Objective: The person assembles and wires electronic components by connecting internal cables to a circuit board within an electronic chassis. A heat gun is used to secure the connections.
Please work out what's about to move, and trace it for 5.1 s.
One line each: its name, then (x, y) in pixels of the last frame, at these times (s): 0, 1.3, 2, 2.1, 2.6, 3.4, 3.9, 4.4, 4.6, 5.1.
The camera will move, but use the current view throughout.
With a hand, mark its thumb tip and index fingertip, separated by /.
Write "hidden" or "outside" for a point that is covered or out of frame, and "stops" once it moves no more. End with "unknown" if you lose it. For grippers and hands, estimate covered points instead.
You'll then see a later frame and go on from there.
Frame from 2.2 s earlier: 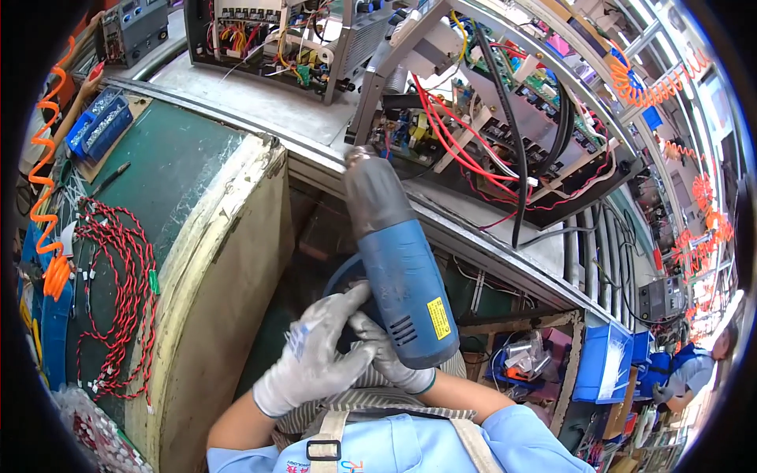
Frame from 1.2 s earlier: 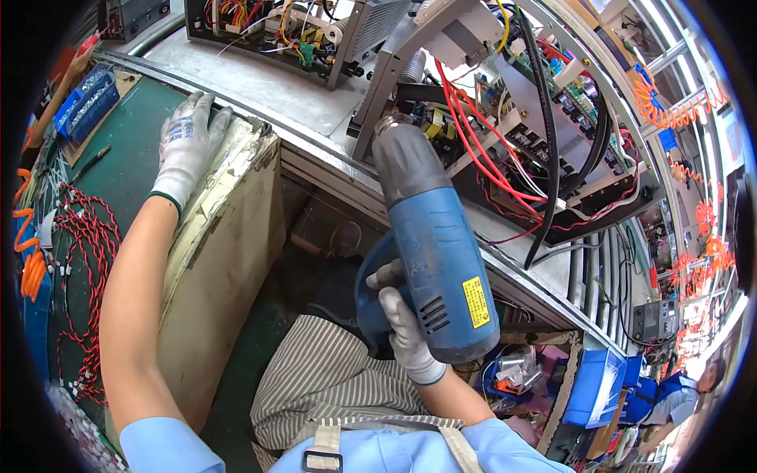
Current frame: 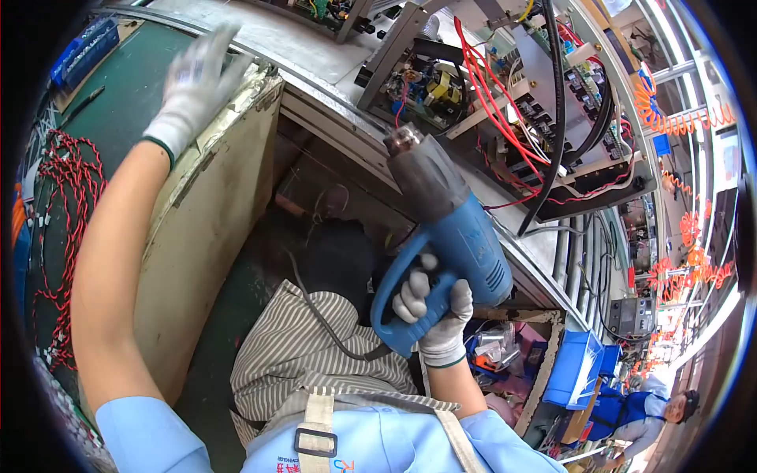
blue heat gun: (452, 242) (509, 268) (521, 295) (518, 298) (520, 315) (507, 312) (502, 312) (504, 313) (501, 311) (517, 291)
left hand: (260, 44)/(249, 21) (309, 44)/(290, 38) (317, 51)/(314, 37) (315, 53)/(313, 35) (317, 66)/(320, 43) (318, 80)/(330, 64) (315, 70)/(317, 46) (321, 69)/(320, 42) (320, 68)/(320, 43) (328, 65)/(328, 42)
right hand: (468, 277)/(427, 256) (514, 292)/(495, 273) (505, 321)/(491, 293) (502, 327)/(487, 297) (494, 342)/(486, 310) (488, 338)/(478, 310) (481, 344)/(470, 311) (483, 342)/(472, 312) (478, 339)/(468, 310) (495, 322)/(478, 294)

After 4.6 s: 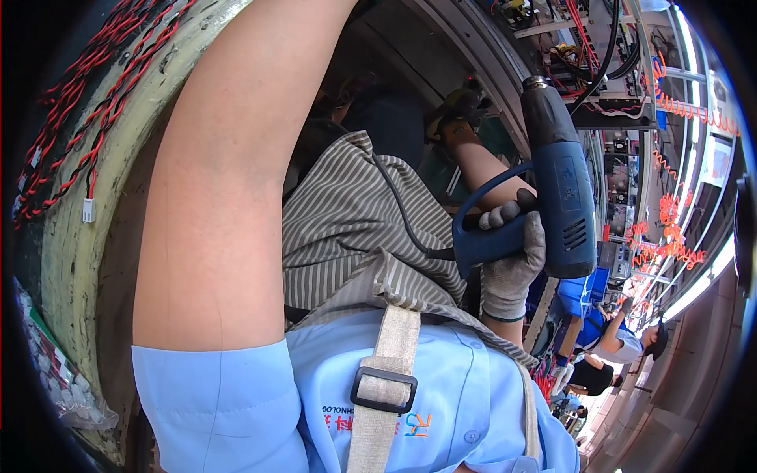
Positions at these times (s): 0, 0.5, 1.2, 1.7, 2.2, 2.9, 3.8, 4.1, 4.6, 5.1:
blue heat gun: (556, 192) (568, 176) (489, 214) (426, 237) (439, 283) (452, 261) (430, 116) (416, 77) (352, 68) (367, 77)
left hand: outside outside (285, 22)/(294, 14) (319, 89)/(330, 76) (339, 162)/(347, 150) (295, 135)/(289, 119) outside outside (176, 9)/outside outside
right hand: (537, 216)/(523, 190) (551, 201)/(531, 176) (480, 234)/(476, 199) (399, 261)/(403, 225) (412, 311)/(407, 275) (421, 299)/(414, 271) (431, 151)/(408, 130) (419, 116)/(390, 98) (375, 109)/(344, 77) (374, 112)/(343, 80)

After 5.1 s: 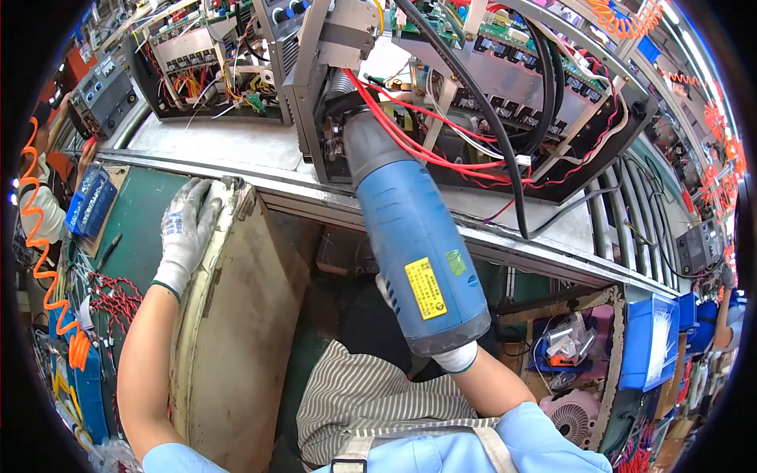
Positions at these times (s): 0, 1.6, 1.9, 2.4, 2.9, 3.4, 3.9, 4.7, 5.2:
blue heat gun: (409, 232) (355, 250) (416, 237) (480, 223) (484, 209) (499, 202) (467, 211) (444, 204) (463, 181)
left hand: (214, 205)/(205, 183) (194, 203)/(187, 183) (197, 203)/(189, 183) (212, 196)/(201, 175) unknown
right hand: (430, 258)/(389, 248) (395, 276)/(368, 261) (402, 270)/(369, 254) (461, 268)/(439, 258) (464, 269)/(458, 240) (472, 247)/(472, 237) (474, 251)/(431, 244) (450, 243)/(414, 238) (483, 225)/(454, 216)

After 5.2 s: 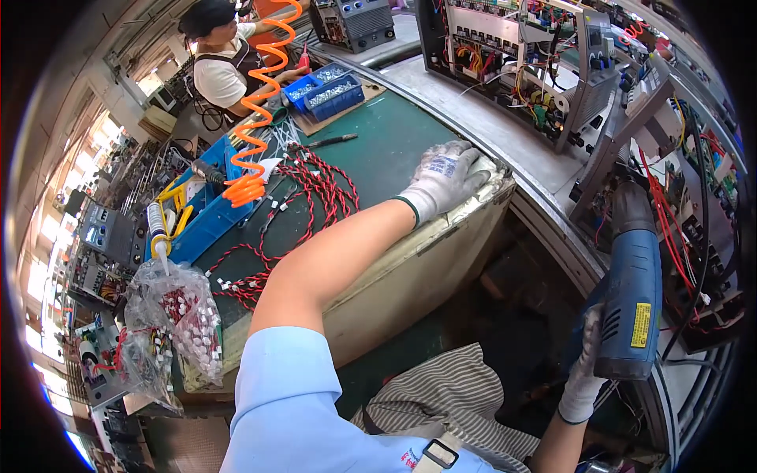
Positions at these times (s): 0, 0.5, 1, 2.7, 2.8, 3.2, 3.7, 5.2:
blue heat gun: (627, 284) (625, 284) (625, 282) (603, 293) (609, 289) (607, 281) (594, 284) (596, 352)
left hand: (483, 175)/(474, 150) (476, 174)/(467, 149) (474, 174)/(465, 150) (450, 176)/(446, 152) (457, 178)/(451, 154) (454, 174)/(448, 151) (439, 168)/(436, 144) (513, 353)/(546, 326)
right hand: (616, 333)/(603, 308) (604, 334)/(602, 306) (592, 327)/(597, 308) (581, 336)/(568, 315) (579, 335)/(568, 317) (577, 327)/(567, 314) (548, 312)/(541, 319) (576, 388)/(570, 359)

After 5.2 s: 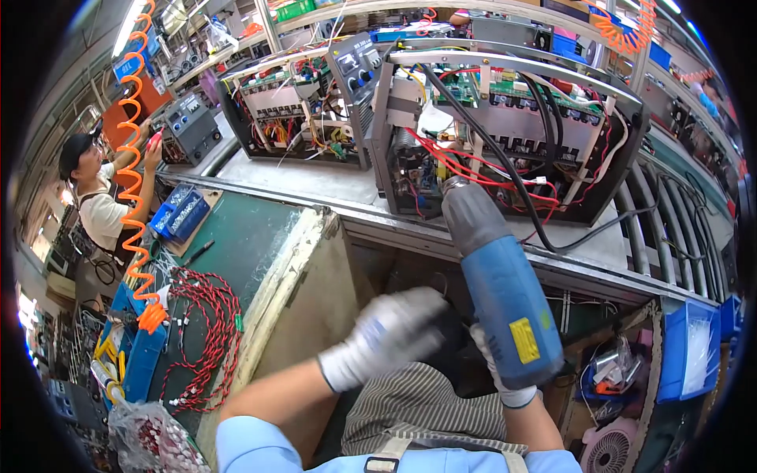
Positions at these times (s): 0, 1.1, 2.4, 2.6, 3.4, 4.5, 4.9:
blue heat gun: (499, 284) (426, 262) (252, 230) stops
long black power cable: (542, 234) (542, 234) (542, 234) (525, 260) (503, 396) (481, 306) (571, 339)
red wire: (479, 180) (479, 180) (479, 180) (431, 244) (427, 275) (451, 231) (451, 231)
left hand: (425, 333)/(434, 295) (453, 322)/(450, 293) (442, 289)/(462, 256) (446, 281)/(437, 268) (450, 335)/(473, 300) (483, 265)/(500, 287) (499, 385)/(492, 388)
right hand: (518, 320)/(492, 305) (452, 345)/(447, 308) (533, 254)/(553, 223) (499, 268)/(515, 242) (461, 382)/(472, 356) (408, 370)/(413, 353) (602, 297)/(554, 260)

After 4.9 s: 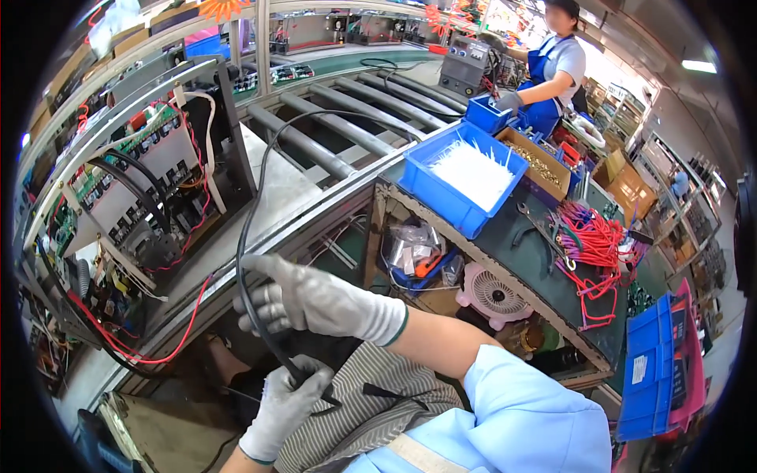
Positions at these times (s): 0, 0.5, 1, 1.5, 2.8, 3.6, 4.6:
long black power cable: (266, 337) (211, 353) (215, 393) (272, 363) (198, 169) (172, 197) (221, 203)
left hand: (328, 375)/(329, 379) (171, 307)/(206, 284) (166, 293)/(197, 270) (176, 270)/(208, 248) (214, 114)/(215, 108) (215, 138)/(208, 125) (88, 219)/(74, 201)
right hand: (296, 251)/(247, 259) (294, 435)/(283, 410) (309, 433)/(293, 423) (281, 422)/(270, 411) (230, 204)/(227, 229) (198, 205)/(189, 220) (263, 80)/(249, 83)

